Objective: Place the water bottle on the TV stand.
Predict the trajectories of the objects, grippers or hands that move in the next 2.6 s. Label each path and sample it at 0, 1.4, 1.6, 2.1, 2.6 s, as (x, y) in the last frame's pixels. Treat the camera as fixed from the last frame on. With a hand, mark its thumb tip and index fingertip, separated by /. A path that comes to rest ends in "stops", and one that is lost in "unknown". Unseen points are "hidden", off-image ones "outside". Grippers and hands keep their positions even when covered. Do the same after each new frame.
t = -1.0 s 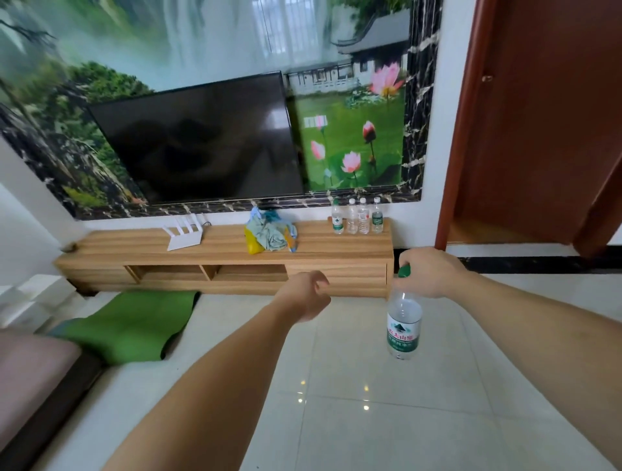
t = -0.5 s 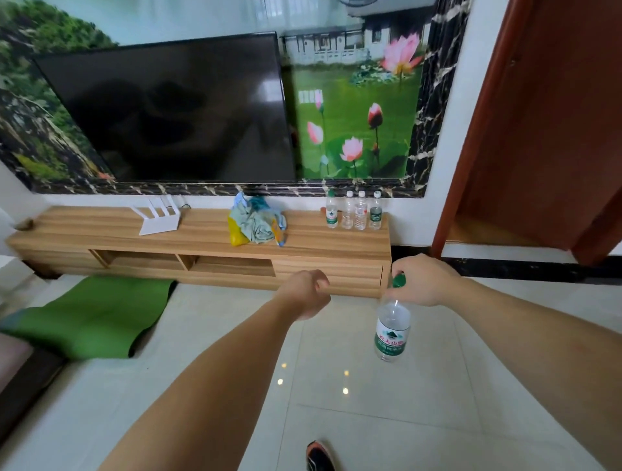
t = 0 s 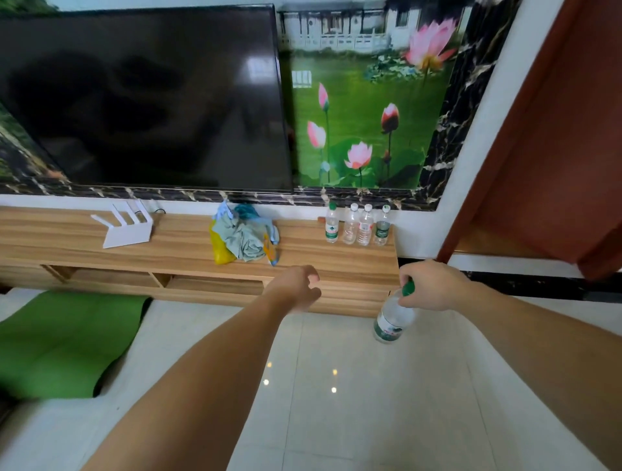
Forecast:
clear water bottle with green cap: (394, 316) (337, 207) (337, 205) (335, 215) (334, 224)
left hand: (316, 288)/(317, 278) (305, 194)/(306, 193) (307, 194)/(308, 194) (314, 207)/(315, 208) (311, 220)/(311, 221)
right hand: (400, 301)/(408, 292) (341, 203)/(343, 199) (341, 203)/(343, 198) (336, 217)/(338, 214) (339, 222)/(336, 221)

